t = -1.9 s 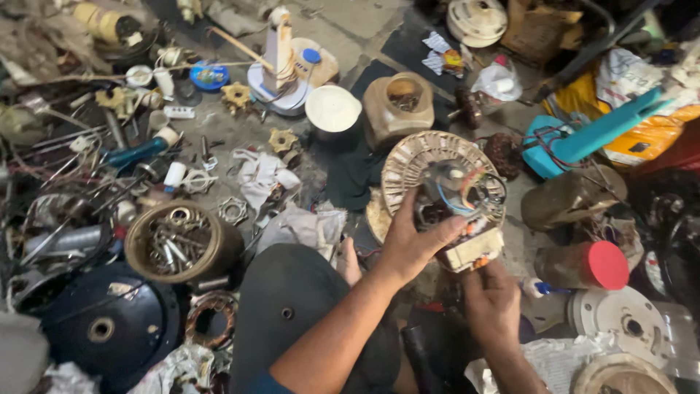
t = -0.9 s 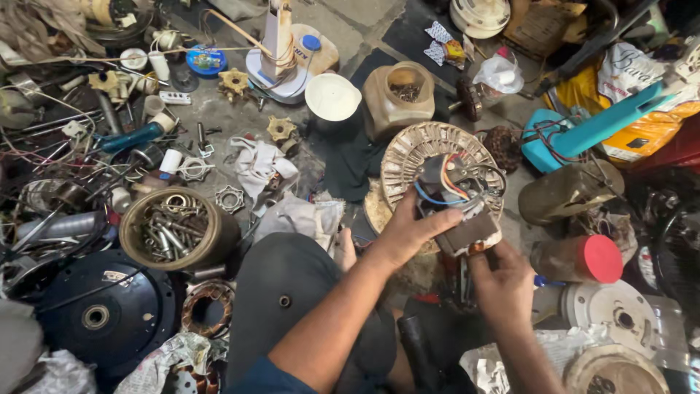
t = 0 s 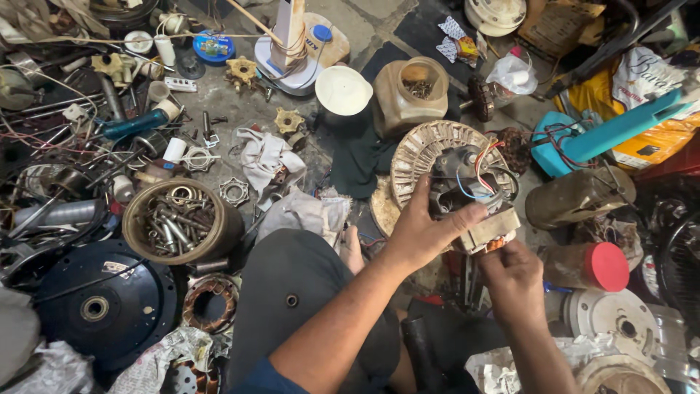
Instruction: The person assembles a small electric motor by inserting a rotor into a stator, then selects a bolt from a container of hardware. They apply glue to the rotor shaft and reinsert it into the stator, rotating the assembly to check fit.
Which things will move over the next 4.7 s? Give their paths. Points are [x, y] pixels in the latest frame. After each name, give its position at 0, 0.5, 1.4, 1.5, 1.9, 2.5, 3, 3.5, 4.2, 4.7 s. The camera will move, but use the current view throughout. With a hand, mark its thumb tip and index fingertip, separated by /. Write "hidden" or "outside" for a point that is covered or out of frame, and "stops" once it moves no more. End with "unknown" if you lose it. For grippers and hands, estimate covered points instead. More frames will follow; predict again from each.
electric motor stator with rotor shaft: [475, 206] [470, 208] [478, 212] [471, 213] [478, 216] [477, 215] [475, 218] [469, 229] [472, 226] [453, 203]
left hand: [479, 214]/[467, 177] [480, 212]/[458, 187] [491, 221]/[471, 185] [483, 220]/[462, 193] [474, 228]/[471, 186] [474, 227]/[466, 186] [479, 230]/[475, 207] [473, 239]/[473, 216] [460, 217]/[463, 206] [410, 183]/[461, 191]
right hand: [482, 249]/[478, 246] [482, 253]/[482, 253] [487, 252]/[484, 248] [483, 253]/[483, 253] [487, 255]/[480, 257] [485, 257]/[480, 236] [484, 258]/[478, 238] [481, 263]/[476, 240] [494, 241]/[485, 231] [487, 256]/[482, 257]

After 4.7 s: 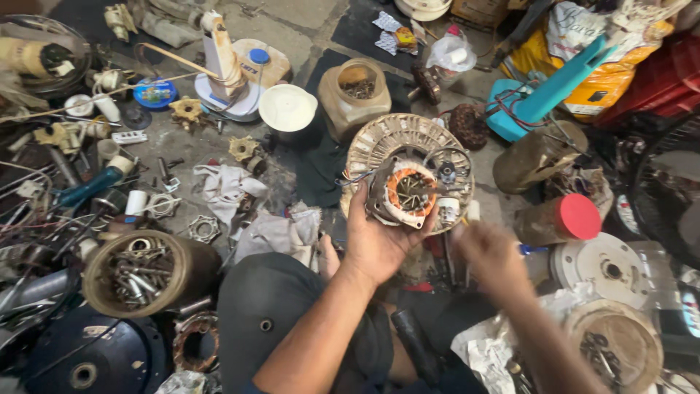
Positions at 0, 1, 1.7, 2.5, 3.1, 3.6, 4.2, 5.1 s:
electric motor stator with rotor shaft: [405, 192] [391, 184] [391, 184] [392, 182] [393, 188] [385, 184] stops
dark metal pipe: [416, 343] [496, 199] [481, 217] [462, 225] [419, 168] [415, 161] [408, 168] [408, 168]
left hand: [359, 183]/[410, 178] [348, 177]/[406, 172] [346, 180]/[405, 176] [349, 182]/[396, 168] [350, 182]/[383, 170] [335, 177]/[398, 174] [337, 177]/[396, 169] [346, 176]/[399, 166]
right hand: [452, 234]/[451, 235] [510, 196]/[487, 190] [471, 235]/[495, 186] [465, 259]/[477, 203] [413, 203]/[420, 169] [430, 180]/[436, 149] [426, 171]/[421, 161] [464, 179]/[466, 160]

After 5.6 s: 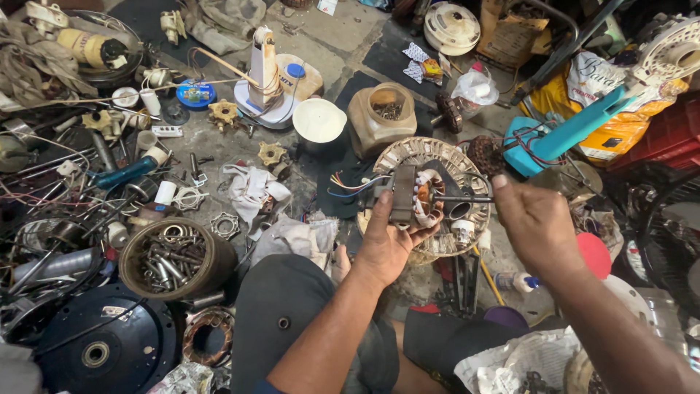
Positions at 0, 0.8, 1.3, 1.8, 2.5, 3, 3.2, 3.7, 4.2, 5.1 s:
electric motor stator with rotor shaft: [415, 196] [413, 193] [412, 199] [399, 196] [380, 203] [371, 190] [376, 194] [383, 191] [399, 197] [401, 196]
dark metal pipe: [448, 193] [448, 193] [448, 193] [448, 193] [474, 191] [432, 275] [421, 279] stops
metal motor end cover: [469, 197] [469, 197] [469, 197] [469, 197] [469, 197] [469, 197] [469, 197] [469, 197] [478, 200] [495, 204]
left hand: [383, 196]/[417, 190] [376, 191]/[417, 186] [373, 189]/[422, 188] [353, 186]/[414, 185] [333, 188]/[375, 180] [323, 184]/[362, 171] [332, 186]/[364, 178] [348, 189]/[375, 182] [372, 192]/[394, 196] [384, 195]/[391, 188]
right hand: [499, 186]/[507, 217] [497, 192]/[497, 210] [480, 200]/[488, 203] [552, 183]/[527, 204] [448, 215]/[469, 201] [451, 295]/[441, 295] [427, 297]/[422, 301] [452, 272]/[448, 275] [479, 209]/[475, 210] [470, 222]/[492, 196]

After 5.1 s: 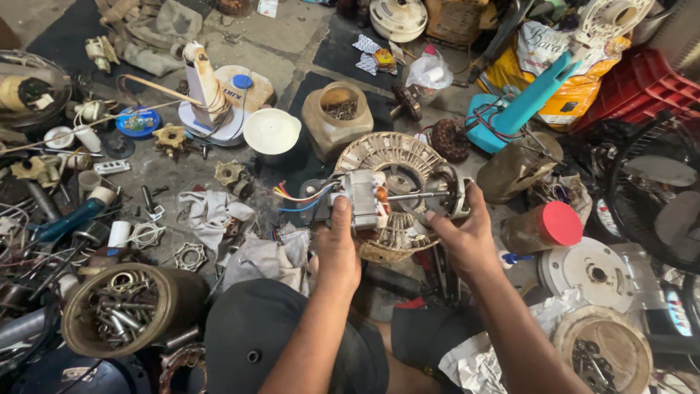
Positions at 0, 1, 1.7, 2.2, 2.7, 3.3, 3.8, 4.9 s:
electric motor stator with rotor shaft: [360, 200] [358, 206] [379, 209] [381, 212] [391, 218] [388, 216] [390, 217] [413, 223]
metal motor end cover: [452, 195] [421, 218] [408, 219] [403, 221] [408, 233] [407, 229] [411, 227] [438, 233]
left hand: [342, 203]/[350, 192] [319, 197]/[358, 190] [346, 197]/[379, 200] [345, 201]/[381, 192] [354, 203]/[388, 197] [349, 205]/[389, 194] [348, 211]/[390, 195] [372, 210]/[389, 215]
right hand: [433, 215]/[452, 183] [417, 261]/[434, 184] [404, 259]/[428, 177] [396, 266]/[420, 181] [390, 264]/[425, 190] [386, 263]/[416, 180] [385, 267]/[419, 180] [458, 175]/[411, 189]

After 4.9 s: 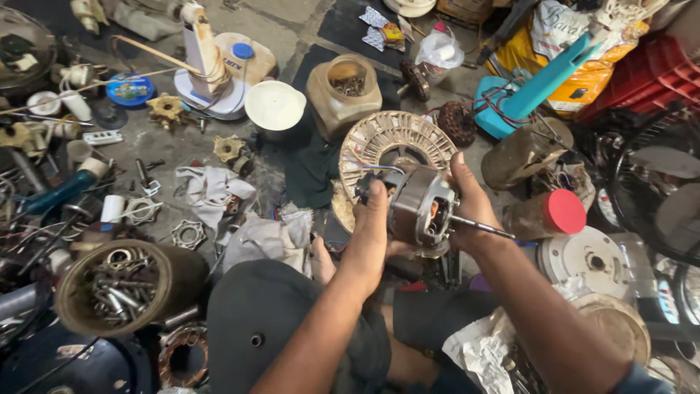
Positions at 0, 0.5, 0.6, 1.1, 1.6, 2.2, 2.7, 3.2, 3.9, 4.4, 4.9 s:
electric motor stator with rotor shaft: [411, 204] [419, 201] [422, 201] [420, 203] [429, 201] [426, 200] [423, 200] [435, 197] [441, 201] [444, 206] [426, 213]
metal motor end cover: [439, 213] [446, 211] [447, 212] [443, 215] [452, 213] [446, 212] [446, 210] [462, 208] [469, 210] [475, 212] [447, 219]
left hand: [371, 189]/[386, 195] [396, 195]/[371, 176] [405, 196]/[383, 191] [460, 242]/[387, 169] [469, 251]/[391, 172] [444, 238]/[398, 172] [454, 237]/[386, 167] [435, 227]/[362, 174] [389, 197]/[378, 174] [425, 217]/[392, 184] [412, 205]/[415, 194]
right hand: [460, 154]/[410, 168] [462, 161]/[416, 167] [463, 160]/[417, 170] [471, 163]/[422, 165] [470, 163]/[426, 162] [460, 172]/[427, 168] [454, 174]/[422, 170] [469, 169]/[436, 167] [473, 174]/[443, 171] [474, 167]/[451, 175] [465, 162]/[427, 178]

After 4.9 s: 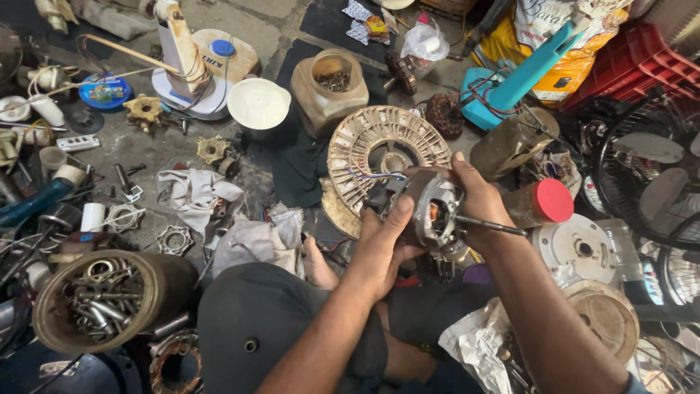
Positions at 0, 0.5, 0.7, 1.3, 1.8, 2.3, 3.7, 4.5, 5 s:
electric motor stator with rotor shaft: [421, 207] [390, 192] [389, 193] [383, 188] [343, 178] [351, 179] [357, 180] [362, 189] [362, 190]
metal motor end cover: [442, 212] [416, 200] [417, 201] [433, 205] [551, 178] [461, 167] [429, 164] stops
left hand: [405, 200]/[409, 188] [373, 197]/[365, 184] [372, 196]/[369, 187] [367, 188]/[365, 173] [321, 175]/[332, 162] [312, 174]/[337, 154] [339, 176]/[347, 157] [347, 184]/[350, 164] [345, 185]/[350, 166]
right hand: [459, 154]/[421, 171] [401, 239]/[432, 163] [392, 238]/[425, 164] [416, 243]/[449, 167] [555, 200]/[550, 153] [490, 163]/[457, 162] [560, 351]/[558, 343] [503, 336]/[494, 322] [493, 334]/[493, 331]

